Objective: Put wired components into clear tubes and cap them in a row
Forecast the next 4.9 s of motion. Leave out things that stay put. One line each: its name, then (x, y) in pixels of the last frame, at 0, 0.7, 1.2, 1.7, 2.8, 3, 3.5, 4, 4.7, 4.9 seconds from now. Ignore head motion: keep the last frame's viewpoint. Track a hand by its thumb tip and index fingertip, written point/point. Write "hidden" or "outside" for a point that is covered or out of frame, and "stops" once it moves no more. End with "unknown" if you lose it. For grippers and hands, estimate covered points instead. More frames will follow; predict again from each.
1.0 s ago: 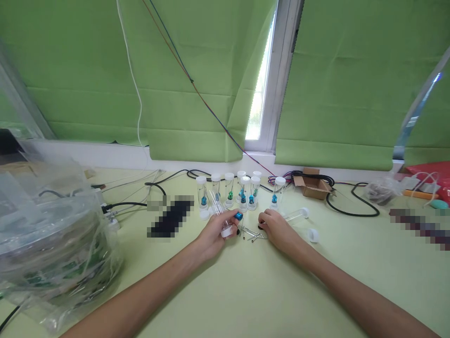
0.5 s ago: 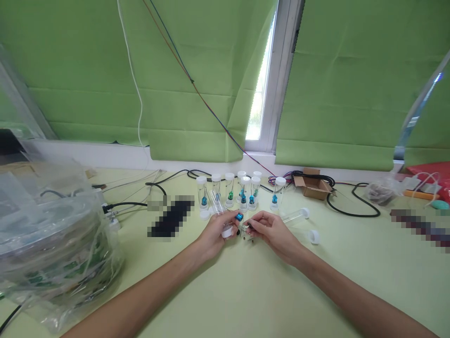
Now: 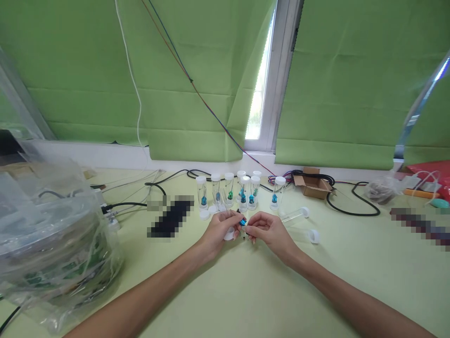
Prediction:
right hand: (244, 229)/(249, 227) (245, 229)/(251, 228) (247, 224)/(252, 227) (250, 219)/(252, 225) (249, 220)/(252, 223) (250, 220)/(252, 224) (249, 220)/(252, 225) (249, 225)/(250, 222) stops

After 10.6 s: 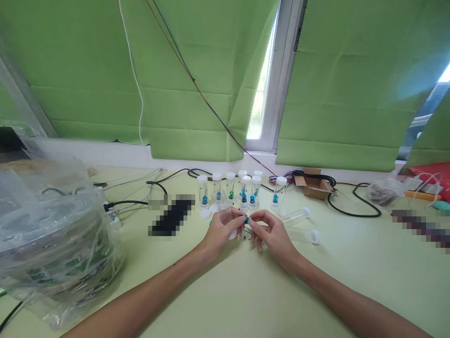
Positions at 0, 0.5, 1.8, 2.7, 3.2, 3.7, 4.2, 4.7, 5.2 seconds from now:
right hand: (250, 220)/(251, 221) (251, 220)/(252, 222) (251, 220)/(252, 220) (251, 220)/(250, 223) (252, 216)/(250, 232) (253, 216)/(250, 235) stops

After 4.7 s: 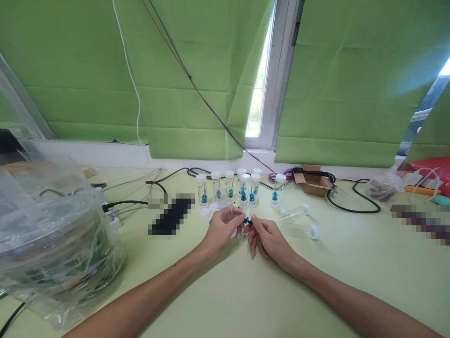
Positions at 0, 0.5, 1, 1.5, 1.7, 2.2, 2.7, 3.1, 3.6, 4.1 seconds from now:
right hand: (251, 216)/(247, 234) (251, 215)/(247, 234) (253, 214)/(249, 232) (249, 218)/(247, 233) (250, 217)/(246, 230) (251, 216)/(247, 234) (246, 223)/(248, 226) (252, 215)/(245, 236) (249, 219)/(248, 233) (250, 218)/(246, 224)

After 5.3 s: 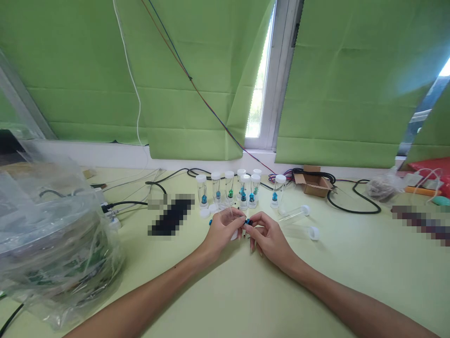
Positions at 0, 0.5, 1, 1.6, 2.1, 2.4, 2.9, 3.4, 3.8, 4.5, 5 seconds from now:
right hand: (246, 225)/(249, 226) (251, 218)/(245, 239) (247, 223)/(247, 231) (245, 225)/(247, 224) (251, 217)/(245, 238) (244, 227)/(248, 229) (251, 218)/(248, 239) (248, 222)/(247, 235) (251, 218)/(247, 231) (249, 221)/(249, 239) (249, 220)/(248, 233)

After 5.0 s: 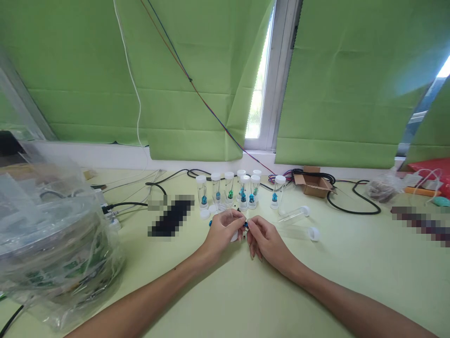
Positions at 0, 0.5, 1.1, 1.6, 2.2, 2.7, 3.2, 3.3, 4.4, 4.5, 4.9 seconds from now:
blue wired component: (246, 225) (246, 227) (246, 223) (245, 227) (253, 243) (255, 226) (273, 212) (273, 213) (250, 220) stops
small black screw cap: hidden hidden hidden hidden (253, 247) (257, 231) (275, 216) (275, 218) (248, 226) stops
clear tube with white end cap: (230, 227) (230, 228) (229, 227) (229, 226) (238, 230) (237, 226) (240, 232) (241, 234) (240, 231) stops
left hand: (247, 217)/(245, 222) (249, 218)/(244, 223) (247, 214)/(245, 225) (248, 216)/(244, 225) (256, 236)/(254, 241) (255, 228)/(252, 228) (256, 236)/(249, 236) (256, 238)/(249, 239) (256, 233)/(242, 239) (255, 233)/(240, 238) (254, 232)/(238, 237)
right hand: (249, 221)/(248, 234) (249, 222)/(248, 236) (246, 223)/(249, 232) (247, 223)/(245, 238) (252, 219)/(252, 223) (261, 214)/(258, 218) (278, 199)/(276, 202) (279, 199)/(277, 202) (265, 211)/(265, 218) (263, 210)/(264, 217) (260, 209)/(265, 216)

